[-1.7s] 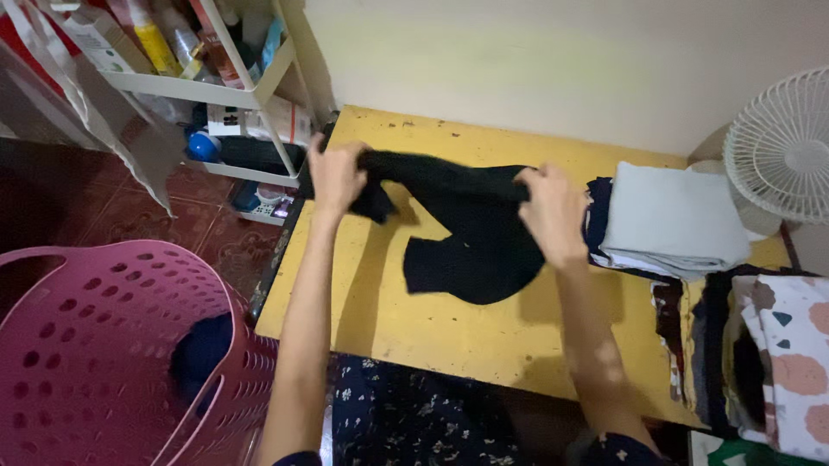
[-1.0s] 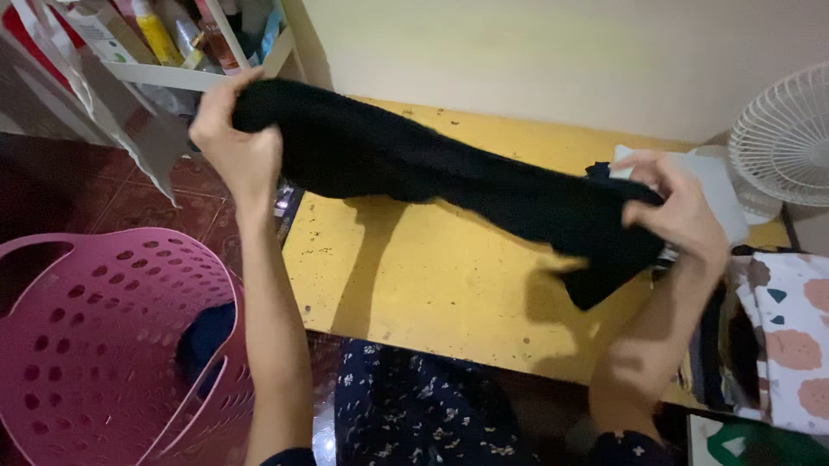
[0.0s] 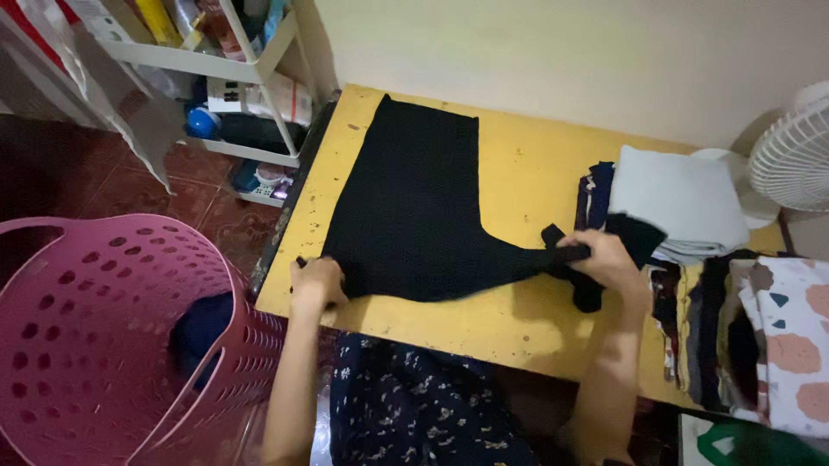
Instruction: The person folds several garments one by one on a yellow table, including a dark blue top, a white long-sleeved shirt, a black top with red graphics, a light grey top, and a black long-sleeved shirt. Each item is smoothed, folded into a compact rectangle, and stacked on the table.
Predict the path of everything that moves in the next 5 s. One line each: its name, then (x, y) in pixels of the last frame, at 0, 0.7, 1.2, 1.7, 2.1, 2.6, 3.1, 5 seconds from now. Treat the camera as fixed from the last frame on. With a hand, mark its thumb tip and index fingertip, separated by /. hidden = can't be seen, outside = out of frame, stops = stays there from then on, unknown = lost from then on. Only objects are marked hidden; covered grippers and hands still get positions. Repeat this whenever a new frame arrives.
black long-sleeved shirt: (414, 214) (397, 200) (393, 197) (396, 197) (400, 199) (396, 196) (407, 201) hidden
left hand: (339, 297)/(340, 272) (393, 242)/(395, 237) (411, 260)/(403, 257) (411, 267)/(402, 262) (412, 269)/(402, 263) (412, 272)/(398, 266) (418, 273)/(415, 262) (483, 112)/(453, 46)
right hand: (573, 259)/(564, 236) (443, 99)/(434, 76) (424, 117)/(450, 116) (429, 54)/(434, 50) (439, 83)/(456, 85) (431, 42)/(433, 46) (441, 106)/(456, 98) unknown

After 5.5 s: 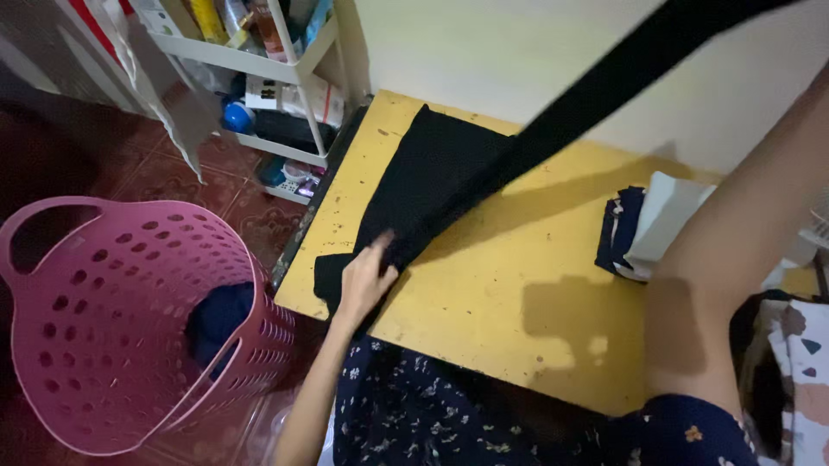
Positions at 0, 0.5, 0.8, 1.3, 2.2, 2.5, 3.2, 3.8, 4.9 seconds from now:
black long-sleeved shirt: (427, 188) (421, 217) (419, 217) (418, 215) (416, 214) (408, 215) (417, 212) (438, 225) (461, 255)
left hand: (396, 268)/(387, 241) (386, 331)/(376, 308) (355, 343)/(352, 299) (337, 335)/(341, 319) (339, 349)/(337, 327) (336, 343)/(334, 313) (344, 310)/(345, 292) (395, 275)/(381, 267) (415, 236)/(402, 213)

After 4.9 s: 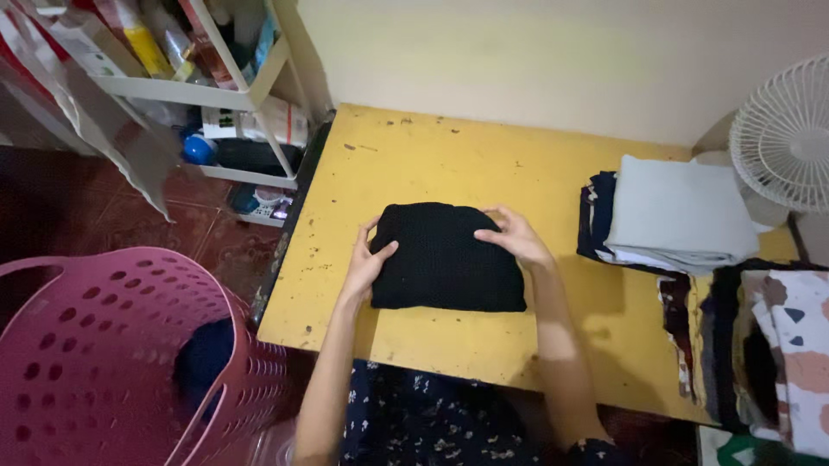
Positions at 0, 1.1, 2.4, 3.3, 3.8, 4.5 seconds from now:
black long-sleeved shirt: (446, 256) (456, 259) (486, 271) outside outside outside
left hand: (397, 243)/(381, 220) (424, 250)/(393, 244) (440, 253)/(438, 249) outside outside (756, 244)/(784, 196)
right hand: (473, 233)/(472, 213) (500, 265)/(509, 253) (524, 273)/(533, 247) outside outside outside

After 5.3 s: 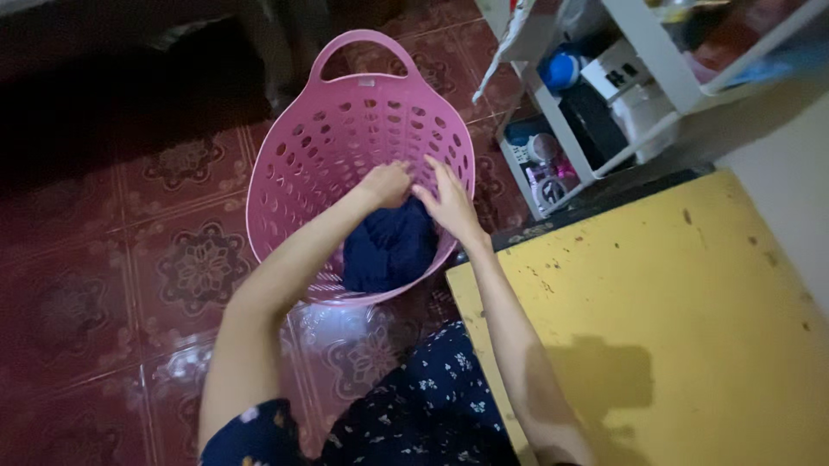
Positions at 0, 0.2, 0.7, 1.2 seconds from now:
left hand: (401, 193)/(404, 181) (393, 196)/(395, 190) (370, 206)/(361, 199) (381, 199)/(366, 190)
right hand: (416, 185)/(429, 152) (422, 183)/(437, 159) (422, 157)/(437, 140) (420, 157)/(431, 144)

